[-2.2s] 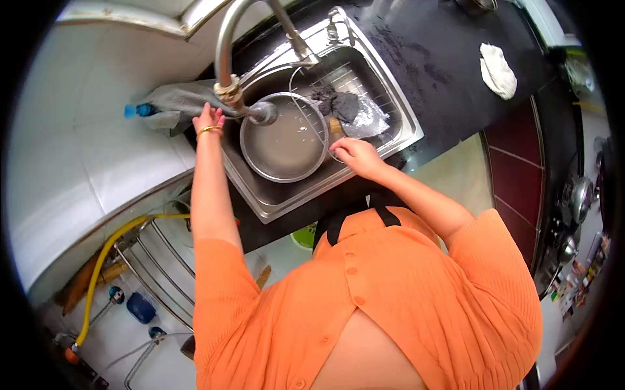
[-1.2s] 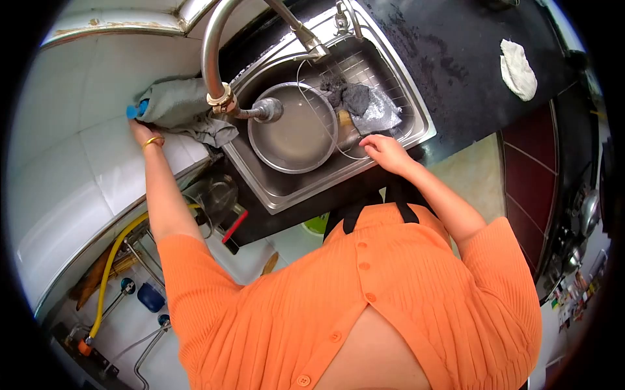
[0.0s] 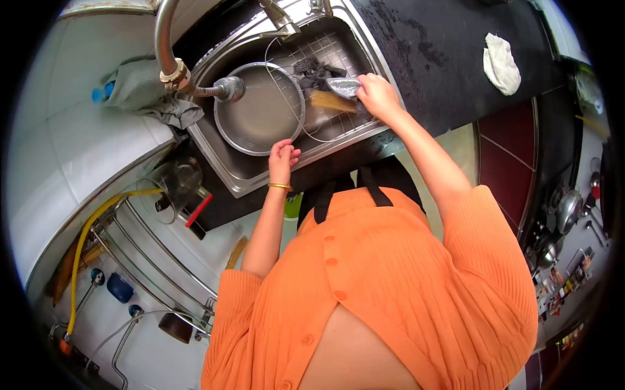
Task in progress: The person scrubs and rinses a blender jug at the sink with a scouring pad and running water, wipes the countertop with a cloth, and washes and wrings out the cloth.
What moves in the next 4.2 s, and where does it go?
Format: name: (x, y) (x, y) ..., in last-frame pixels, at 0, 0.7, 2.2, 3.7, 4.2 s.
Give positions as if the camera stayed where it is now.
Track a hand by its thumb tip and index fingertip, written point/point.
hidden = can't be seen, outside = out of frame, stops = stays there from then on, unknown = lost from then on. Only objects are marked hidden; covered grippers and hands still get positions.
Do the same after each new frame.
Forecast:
white cloth with yellow stripes: (501, 64) (503, 62) (259, 111) (254, 123) (271, 122)
left hand: (287, 145)/(289, 141) (313, 136)/(314, 131) (266, 111)/(254, 109) (240, 105)/(255, 105) (237, 129)/(244, 129)
right hand: (358, 92)/(357, 84) (494, 74)/(511, 66) (319, 173)/(318, 166) (258, 115)/(251, 93) (253, 128)/(249, 118)

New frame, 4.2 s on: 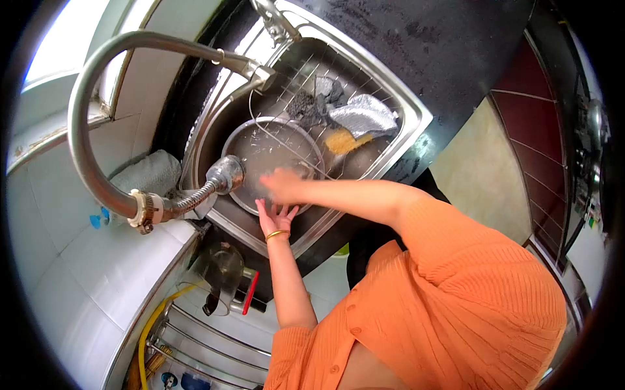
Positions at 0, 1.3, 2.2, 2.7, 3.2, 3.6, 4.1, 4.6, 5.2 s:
white cloth with yellow stripes: (289, 179) (269, 195) hidden hidden (307, 200) (360, 184) (454, 64) outside (438, 166)
left hand: (257, 200)/(265, 195) (253, 186)/(252, 185) (348, 225)/(355, 215) (358, 207)/(357, 207) (313, 207)/(293, 196) (301, 197)/(324, 159) (438, 138)/(438, 112) (416, 245)/(416, 221) (448, 273)/(446, 256)
right hand: (273, 193)/(265, 184) (253, 173)/(252, 176) (278, 212)/(283, 224) (283, 222)/(302, 215) (301, 172)/(285, 171) (378, 129)/(358, 94) (457, 22)/(441, 18) (326, 1)/outside (452, 172)/(439, 176)

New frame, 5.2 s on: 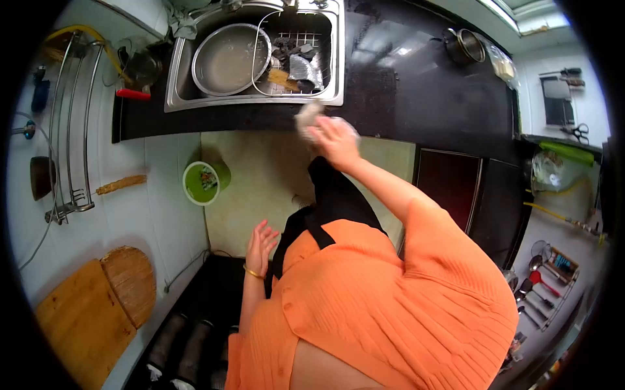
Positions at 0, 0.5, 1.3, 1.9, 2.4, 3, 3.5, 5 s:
white cloth with yellow stripes: (317, 123) (310, 125) (389, 88) (505, 147) (416, 87) (314, 286) (257, 306) (121, 197)
left hand: (254, 230)/(264, 221) (275, 253)/(278, 246) (356, 216)/(351, 212) (374, 202)/(366, 199) (359, 215)/(356, 210) (302, 297)/(300, 281) (263, 314)/(254, 308) (129, 202)/(126, 197)
right hand: (324, 143)/(312, 128) (325, 142)/(314, 128) (377, 97)/(374, 89) (502, 147)/(508, 149) (419, 95)/(418, 81) (315, 294)/(301, 292) (261, 292)/(250, 295) (116, 201)/(108, 192)

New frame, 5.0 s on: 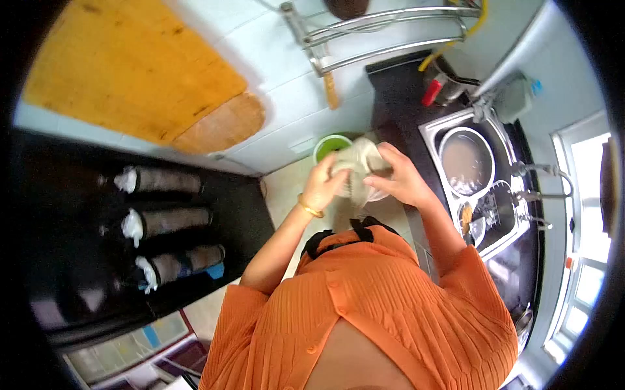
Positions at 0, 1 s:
white cloth with yellow stripes: (358, 173) (357, 116)
left hand: (351, 177)/(347, 162) (351, 107)/(358, 95)
right hand: (365, 182)/(365, 161) (370, 116)/(362, 93)

